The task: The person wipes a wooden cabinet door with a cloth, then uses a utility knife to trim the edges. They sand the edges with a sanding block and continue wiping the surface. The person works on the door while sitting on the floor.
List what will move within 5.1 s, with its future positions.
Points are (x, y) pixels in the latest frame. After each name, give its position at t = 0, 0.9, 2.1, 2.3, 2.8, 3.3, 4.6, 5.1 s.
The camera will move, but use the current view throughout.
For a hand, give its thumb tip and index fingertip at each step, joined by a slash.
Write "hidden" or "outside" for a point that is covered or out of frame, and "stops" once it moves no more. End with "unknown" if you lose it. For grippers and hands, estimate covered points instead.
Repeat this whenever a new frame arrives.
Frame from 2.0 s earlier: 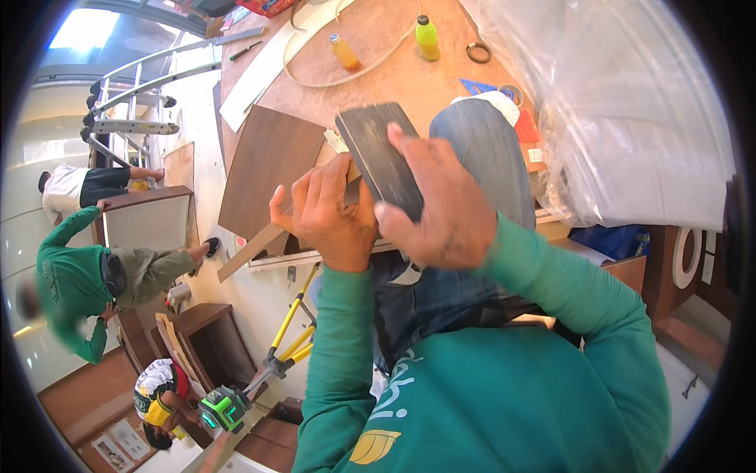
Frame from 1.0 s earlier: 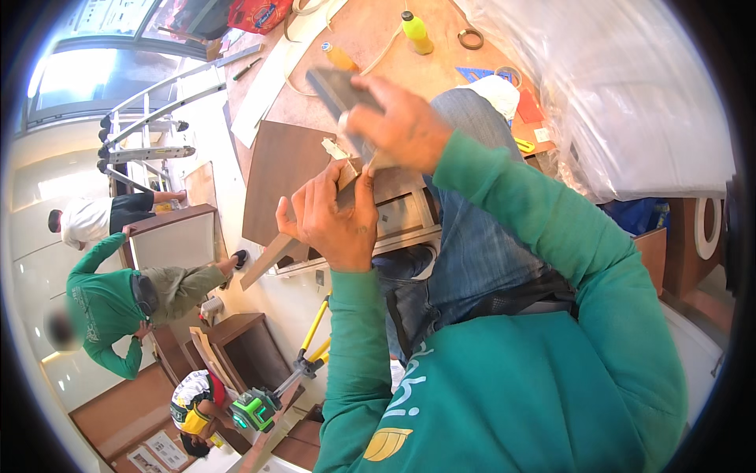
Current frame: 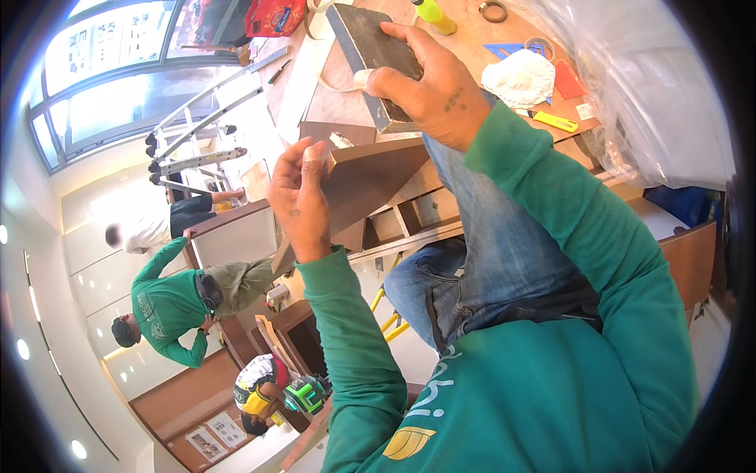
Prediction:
dark sanding block: (376, 64) (382, 57) (406, 138) (392, 187) (381, 187) (377, 168) (398, 209) (357, 136)
brown wooden cabinet door: (354, 189) (353, 183) (311, 230) (316, 230) (326, 227) (322, 229) (321, 235) (324, 242)
left hand: (314, 150)/(313, 144) (318, 141)/(325, 146) (364, 152)/(339, 148) (365, 159)/(346, 151) (368, 171)/(351, 154) (374, 173)/(354, 160) (371, 182)/(356, 167) (376, 183)/(360, 169)
right hand: (371, 80)/(386, 33) (370, 62)/(387, 28) (417, 175)/(399, 90) (415, 231)/(386, 145) (401, 225)/(372, 151) (386, 199)/(383, 129) (423, 258)/(399, 175) (364, 167)/(365, 98)

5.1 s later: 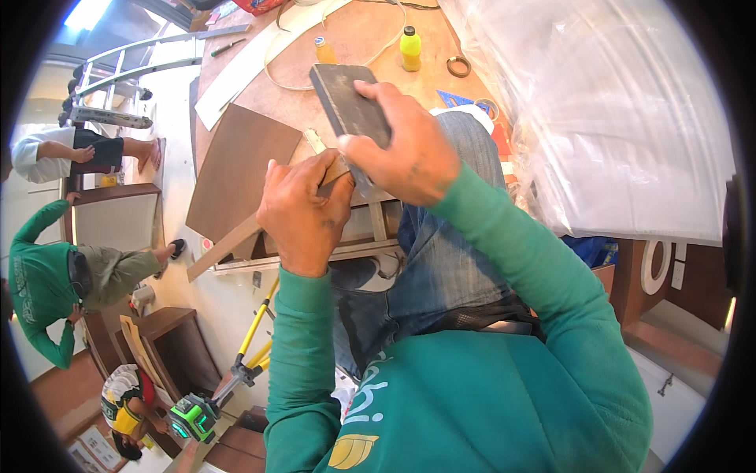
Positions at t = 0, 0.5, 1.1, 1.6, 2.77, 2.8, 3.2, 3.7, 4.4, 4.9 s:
dark sanding block: (353, 116) (455, 147) (457, 151) (460, 145) (458, 142) (458, 141) (455, 140) (457, 138) (428, 153) (377, 181)
brown wooden cabinet door: (262, 225) (337, 180) (316, 177) (320, 161) (317, 155) (317, 156) (318, 155) (295, 157) (250, 193) (249, 203)
left hand: (342, 173)/(332, 153) (333, 159)/(324, 143) (294, 117)/(291, 124) (308, 134)/(301, 117) (313, 136)/(305, 122) (314, 137)/(306, 121) (314, 134)/(305, 124) (318, 131)/(306, 125) (334, 136)/(315, 117) (331, 156)/(322, 134)
right hand: (355, 147)/(372, 86) (448, 182)/(467, 106) (453, 183)/(467, 108) (462, 184)/(469, 104) (460, 181)/(471, 100) (459, 181)/(470, 100) (460, 182)/(468, 102) (462, 178)/(469, 98) (431, 195)/(444, 110) (382, 225)/(391, 137)

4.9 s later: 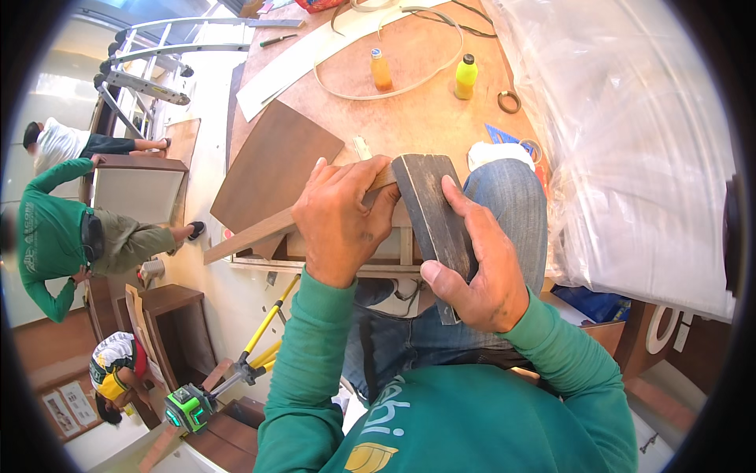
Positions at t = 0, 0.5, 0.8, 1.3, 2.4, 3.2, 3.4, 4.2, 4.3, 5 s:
dark sanding block: (435, 225) (425, 215) (405, 163) (431, 227) (444, 248) (452, 183) (443, 237) (424, 118) (435, 111) (449, 112)
brown wooden cabinet door: (295, 219) (294, 220) (293, 222) (294, 223) (302, 241) (312, 248) (310, 248) (362, 230) (367, 229) (371, 206)
left hand: (388, 186)/(383, 162) (388, 192)/(384, 164) (386, 194)/(385, 170) (387, 196)/(381, 170) (398, 212)/(394, 185) (407, 222)/(398, 199) (402, 220)/(395, 195) (408, 223)/(390, 200) (404, 215)/(388, 196) (384, 187)/(379, 167)
right hand: (432, 269)/(455, 181) (420, 258)/(442, 177) (403, 190)/(423, 132) (430, 276)/(449, 190) (440, 288)/(462, 209) (440, 206)/(458, 153) (440, 272)/(460, 199) (418, 120)/(433, 100) (436, 108)/(440, 98) (453, 97)/(453, 94)

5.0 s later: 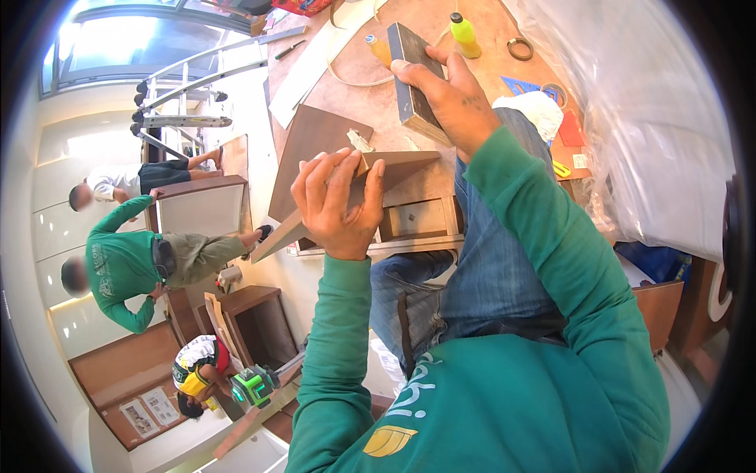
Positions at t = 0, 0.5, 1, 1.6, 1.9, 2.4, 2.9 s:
dark sanding block: (417, 80) (510, 40) (513, 169) hidden hidden hidden hidden
brown wooden cabinet door: (360, 187) (370, 172) (377, 158) (304, 201) (297, 208) (309, 213) (318, 219)
white cloth: (535, 112) (535, 112) (535, 112) (510, 113) (433, 79) (192, 238) (210, 261)
left hand: (372, 167)/(356, 152) (366, 159)/(352, 146) (366, 146)/(348, 131) (381, 150)/(354, 141) (385, 146)/(353, 144) (386, 156)/(364, 151) (394, 172)/(372, 164)
right hand: (400, 69)/(426, 60) (503, 23)/(505, 20) (523, 193)/(519, 151) (538, 122)/(548, 105) (509, 87)/(499, 63) (406, 169)/(363, 162) (432, 182)/(382, 174)

